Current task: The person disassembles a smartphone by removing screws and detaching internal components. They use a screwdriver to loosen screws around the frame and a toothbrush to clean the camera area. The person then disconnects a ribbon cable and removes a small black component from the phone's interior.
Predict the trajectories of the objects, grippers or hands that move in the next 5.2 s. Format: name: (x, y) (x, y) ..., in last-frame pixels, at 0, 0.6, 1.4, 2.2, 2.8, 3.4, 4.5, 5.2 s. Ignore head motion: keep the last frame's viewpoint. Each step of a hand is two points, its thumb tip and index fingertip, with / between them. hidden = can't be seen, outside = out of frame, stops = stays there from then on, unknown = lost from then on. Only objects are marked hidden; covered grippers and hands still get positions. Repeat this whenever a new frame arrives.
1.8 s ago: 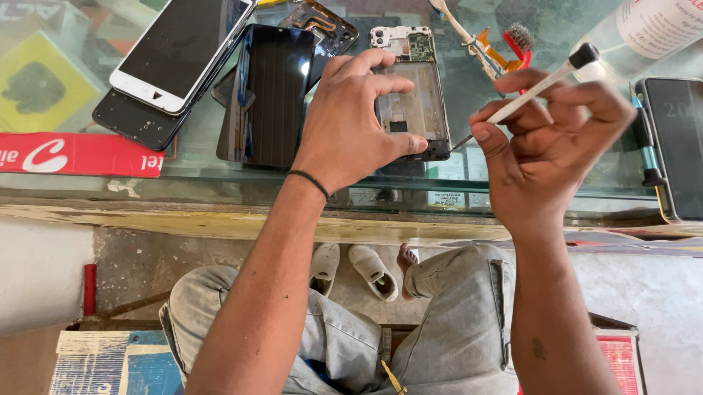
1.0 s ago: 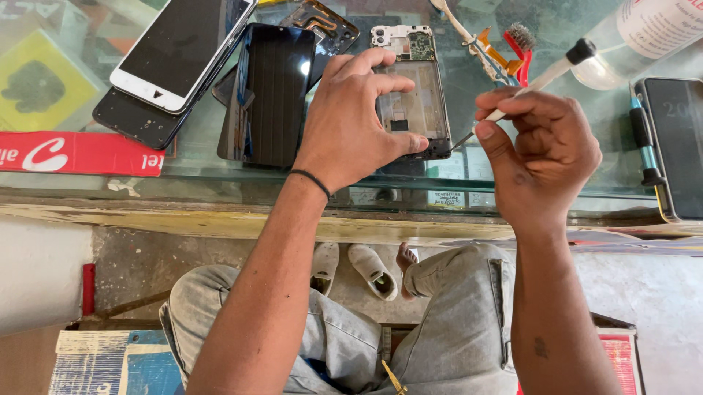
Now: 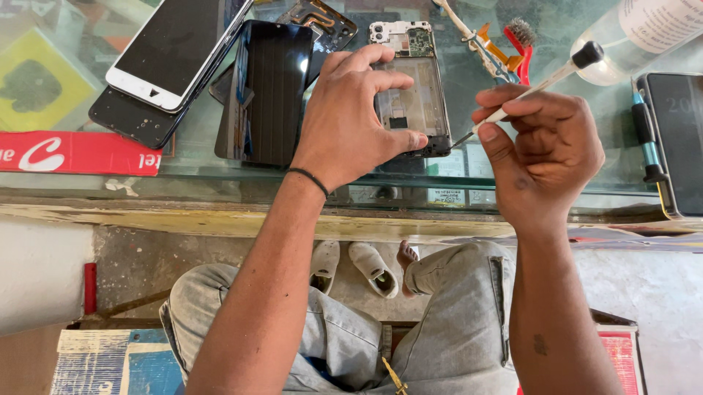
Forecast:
white precision screwdriver with black cap: (532, 93) (532, 95) (538, 93) (536, 93) (540, 97) (537, 94) (547, 93) (547, 92)
left hand: (420, 144)/(406, 85) (421, 144)/(404, 85) (420, 143)/(405, 85) (420, 143)/(405, 85) (421, 145)/(406, 86) (423, 145)/(408, 88) (421, 131)/(425, 90) (446, 143)/(435, 136)
right hand: (481, 121)/(519, 102) (483, 121)/(531, 105) (484, 115)/(529, 97) (483, 122)/(530, 98) (490, 122)/(571, 97) (491, 117)/(543, 103) (503, 108)/(570, 100) (501, 110)/(575, 103)

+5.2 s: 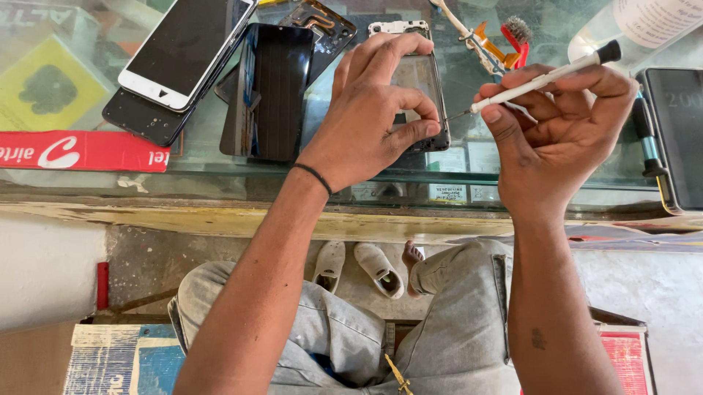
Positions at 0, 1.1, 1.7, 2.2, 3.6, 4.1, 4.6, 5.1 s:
white precision screwdriver with black cap: (534, 84) (534, 81) (534, 82) (535, 82) (532, 78) (482, 57) (444, 71) (441, 73)
glossy black phone screen panel: (275, 92) (275, 92) (265, 78) (272, 78) stops
left hand: (437, 137)/(428, 130) (318, 41)/(320, 47) (331, 90)/(331, 93) (343, 99)/(336, 83) (386, 153)/(391, 122) (385, 153)/(393, 119) (380, 144)/(386, 105) (380, 144)/(388, 104)
right hand: (490, 103)/(561, 94) (498, 102)/(560, 90) (498, 103)/(560, 90) (497, 102)/(559, 89) (499, 115)/(606, 57) (453, 98)/(552, 25) (417, 106)/(495, 17) (420, 107)/(493, 34)

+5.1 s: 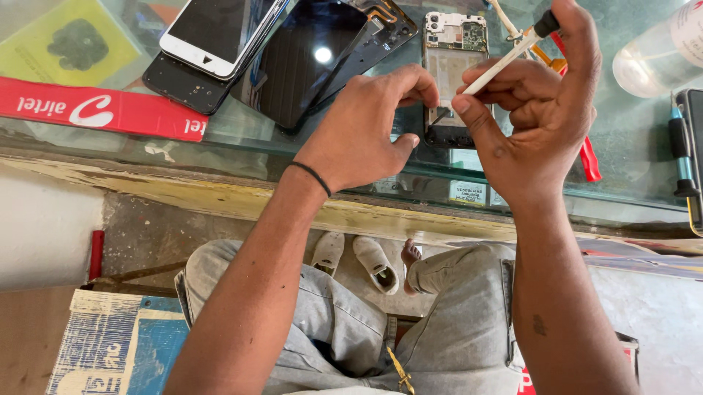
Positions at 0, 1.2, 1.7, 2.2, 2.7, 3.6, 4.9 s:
white precision screwdriver with black cap: (494, 70) (462, 72) (461, 74) (462, 75) (462, 74) (473, 84) (464, 78)
left hand: (414, 139)/(431, 97) (434, 152)/(428, 99) (433, 151)/(425, 99) (431, 152)/(423, 101) (434, 154)/(427, 101) (428, 152)/(429, 101) (422, 151)/(427, 96)
right hand: (463, 104)/(560, 34) (427, 97)/outside (432, 104)/(494, 4) (433, 101)/(495, 11) (430, 104)/(491, 10) (444, 111)/(517, 24) (439, 100)/(506, 15)

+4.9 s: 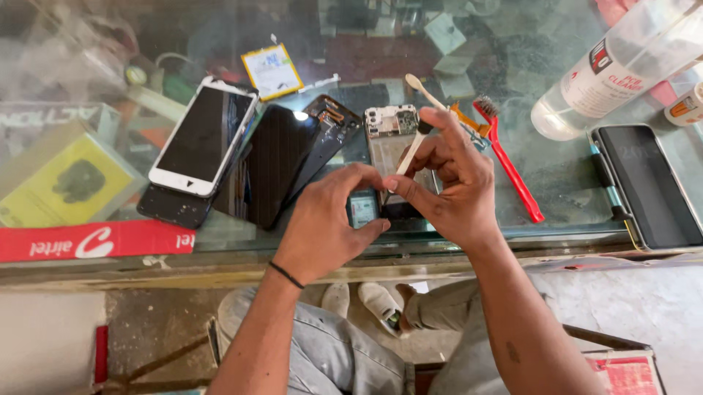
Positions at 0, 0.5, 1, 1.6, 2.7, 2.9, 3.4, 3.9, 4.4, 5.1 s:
left hand: (385, 226)/(378, 180) (391, 223)/(378, 174) (392, 225)/(379, 175) (393, 224)/(379, 173) (394, 225)/(380, 174) (390, 225)/(378, 175) (392, 214)/(380, 166) (391, 215)/(379, 164) (387, 223)/(376, 177) (391, 220)/(377, 171)
right hand: (390, 180)/(426, 109) (382, 184)/(427, 104) (400, 184)/(439, 110) (385, 187)/(430, 106) (399, 190)/(439, 110) (385, 195)/(422, 112) (400, 174)/(425, 106) (400, 174)/(428, 109) (384, 192)/(406, 125) (388, 183)/(424, 108)

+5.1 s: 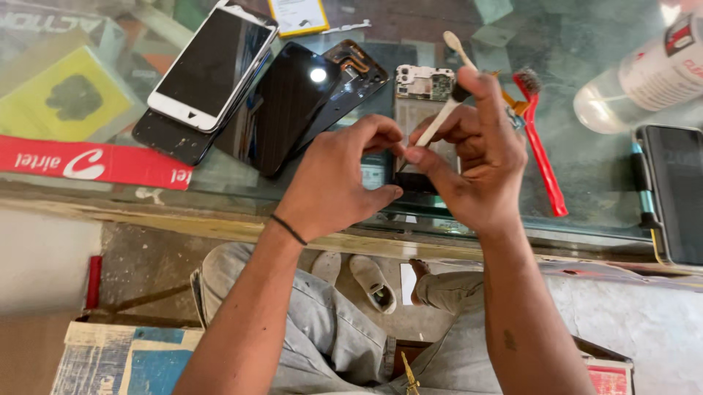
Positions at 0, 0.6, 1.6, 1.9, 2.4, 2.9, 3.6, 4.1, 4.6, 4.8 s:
white precision screwdriver with black cap: (434, 126) (435, 127) (472, 113) (478, 112) (528, 93) (530, 92) (527, 95) (460, 116) (450, 126) (449, 127)
left hand: (400, 193)/(394, 136) (398, 193)/(395, 138) (403, 177)/(392, 150) (397, 166)/(388, 158) (332, 94)/(335, 99) (320, 104)/(315, 97) (400, 175)/(412, 161) (386, 170)/(403, 162) stops
right hand: (405, 150)/(465, 66) (401, 159)/(468, 71) (432, 144)/(533, 87) (439, 136)/(541, 94) (485, 127)/(611, 95) (491, 128)/(616, 97) (483, 130)/(598, 94) (428, 150)/(508, 83) (415, 156)/(492, 89) (413, 145)/(486, 71)

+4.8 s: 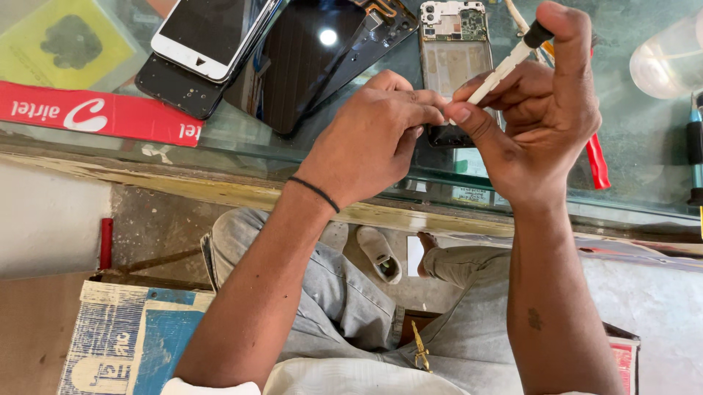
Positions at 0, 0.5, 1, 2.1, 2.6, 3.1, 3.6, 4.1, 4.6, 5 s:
left hand: (409, 132)/(437, 122) (404, 133)/(442, 119) (433, 157)/(435, 126) stops
right hand: (449, 101)/(548, 9) (435, 115)/(530, 16) (467, 112)/(546, 28) (458, 108)/(554, 17) (445, 114)/(550, 16) (454, 101)/(564, 8) (461, 101)/(570, 8) (459, 108)/(562, 16) (453, 119)/(556, 16) (443, 118)/(552, 6)

